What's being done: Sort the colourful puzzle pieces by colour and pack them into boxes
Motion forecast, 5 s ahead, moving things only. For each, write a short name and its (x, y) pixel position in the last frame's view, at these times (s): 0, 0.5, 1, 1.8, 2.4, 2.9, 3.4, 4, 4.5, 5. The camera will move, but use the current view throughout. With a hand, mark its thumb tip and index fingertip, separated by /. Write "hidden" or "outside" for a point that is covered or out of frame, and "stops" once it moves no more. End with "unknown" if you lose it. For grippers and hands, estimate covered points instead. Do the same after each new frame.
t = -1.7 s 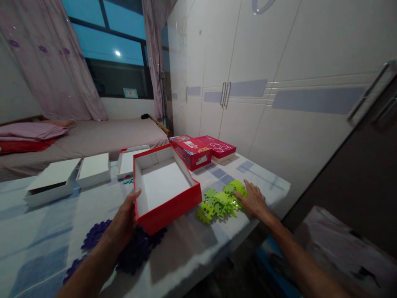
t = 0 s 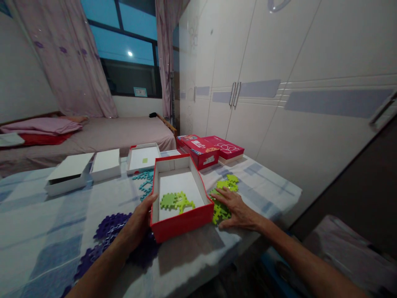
bunch of green puzzle pieces: (221, 201) (219, 181) (178, 195) (178, 195) (178, 195) hidden hidden hidden hidden hidden
bunch of green puzzle pieces: hidden hidden (221, 194) (218, 187) (223, 164) (176, 202) (176, 202) (176, 202) hidden hidden
green puzzle piece: hidden hidden hidden hidden hidden (229, 180) (229, 180) (229, 180) (196, 168) (183, 180)
right hand: (221, 229)/(213, 196) (220, 186)/(216, 173) (190, 171)/(191, 155) (214, 193)/(216, 182) (223, 164)/(222, 163) (232, 180)/(232, 174) (246, 189)/(248, 183) (228, 186)/(233, 181) (205, 169)/(207, 162) (231, 189)/(232, 186)

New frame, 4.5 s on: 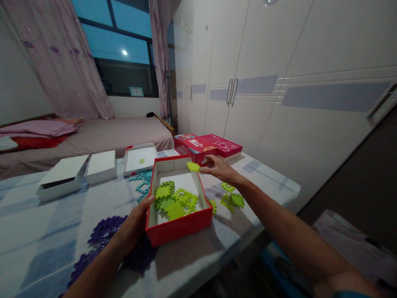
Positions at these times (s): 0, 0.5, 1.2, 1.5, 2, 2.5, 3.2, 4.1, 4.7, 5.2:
red box with white interior: (177, 199) (179, 199) (177, 200) (178, 201) (178, 200) (172, 200) (177, 189) (267, 175) (237, 172) (171, 167)
green puzzle piece: (193, 167) (180, 180) (180, 180) (180, 180) (180, 180) hidden hidden hidden hidden hidden
bunch of green puzzle pieces: (232, 199) (232, 193) (234, 198) (227, 203) (207, 168) (184, 183) (184, 183) hidden hidden hidden
right hand: (203, 168)/(205, 161) (230, 188)/(231, 184) (236, 197)/(232, 185) (225, 205)/(227, 199) (206, 167)/(207, 165) (211, 216)/(208, 204) (168, 241)/(169, 211) (275, 191)/(277, 192) (235, 178)/(236, 172) (155, 165)/(151, 167)

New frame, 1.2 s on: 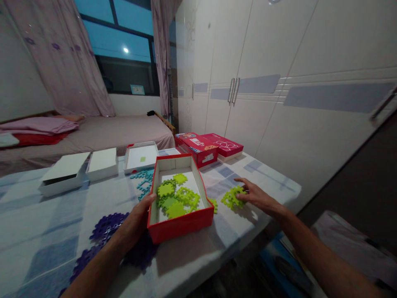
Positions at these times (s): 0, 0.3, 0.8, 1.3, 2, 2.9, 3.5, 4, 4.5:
red box with white interior: (179, 198) (180, 198) (180, 198) (174, 198) (180, 186) (268, 175) (238, 171) (174, 165) (174, 165)
white, teal and red box lid: (141, 156) (141, 156) (141, 156) (141, 156) (141, 156) (141, 156) (141, 156) (135, 156) (138, 143)
bunch of green puzzle pieces: (234, 197) (227, 202) (208, 167) (184, 181) (184, 181) hidden hidden hidden hidden
right hand: (236, 196)/(232, 184) (225, 204)/(227, 198) (207, 166)/(208, 164) (211, 214)/(208, 202) (169, 239)/(169, 209) (275, 191)/(276, 192) (236, 177)/(237, 171) (155, 164)/(152, 165) (155, 149)/(158, 147)

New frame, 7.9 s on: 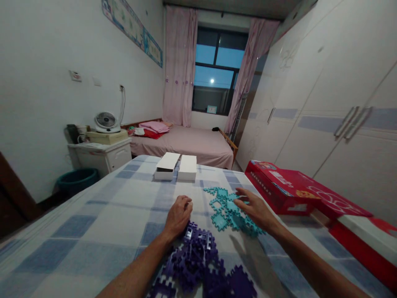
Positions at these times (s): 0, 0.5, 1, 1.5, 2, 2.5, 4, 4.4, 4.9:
flat white printed box lid: (188, 163) (188, 163) (168, 176) (150, 191) (153, 191) (153, 189) stops
small white box: (187, 174) (187, 174) (187, 174) (188, 169) (320, 254) (340, 267) stops
bunch of teal puzzle pieces: hidden hidden hidden hidden (244, 209) (244, 209) (296, 205) (329, 251) (327, 257)
left hand: (190, 203)/(194, 202) (190, 203)/(194, 200) (181, 190)/(176, 184) (169, 194)/(170, 189) (172, 195)/(173, 190) stops
right hand: (235, 199)/(234, 190) (190, 170)/(193, 172) (193, 187)/(190, 186) (192, 176)/(192, 172) outside/(356, 297) (339, 280)/(335, 252) (297, 207)/(297, 202) (327, 240)/(325, 238) (252, 234)/(253, 219)

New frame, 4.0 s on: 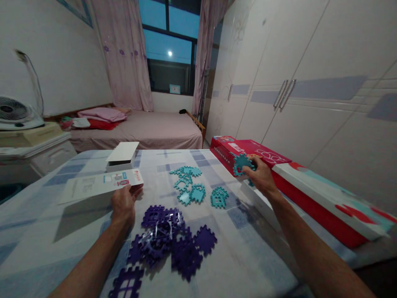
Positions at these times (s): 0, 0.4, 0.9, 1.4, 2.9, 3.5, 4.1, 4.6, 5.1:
bunch of teal puzzle pieces: (243, 166) (265, 192) (263, 196) (263, 196) hidden hidden hidden hidden hidden
bunch of teal puzzle pieces: (219, 197) (219, 197) (218, 197) (202, 191) hidden hidden hidden hidden hidden
bunch of teal puzzle pieces: (187, 172) (187, 172) (187, 172) (187, 172) (187, 172) (187, 172) (191, 168) (180, 173) (209, 167)
right hand: (244, 167)/(245, 163) (264, 185)/(264, 184) (214, 198)/(216, 186) (202, 186)/(203, 188) (232, 170)/(230, 166) (196, 167)/(196, 168) (189, 164)/(190, 160) (176, 173)/(180, 170) (205, 166)/(209, 162)

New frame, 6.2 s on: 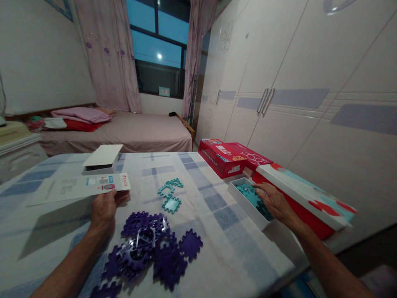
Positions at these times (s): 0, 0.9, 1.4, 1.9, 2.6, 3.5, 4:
bunch of teal puzzle pieces: (171, 195) (171, 196) (172, 193) (167, 189) (173, 187) (261, 205) (261, 205)
right hand: (256, 190)/(250, 188) (177, 207)/(170, 198) (174, 192)/(172, 192) (164, 199)/(165, 184) (168, 195)/(171, 183) (265, 197)/(261, 195) (265, 199)/(261, 195)

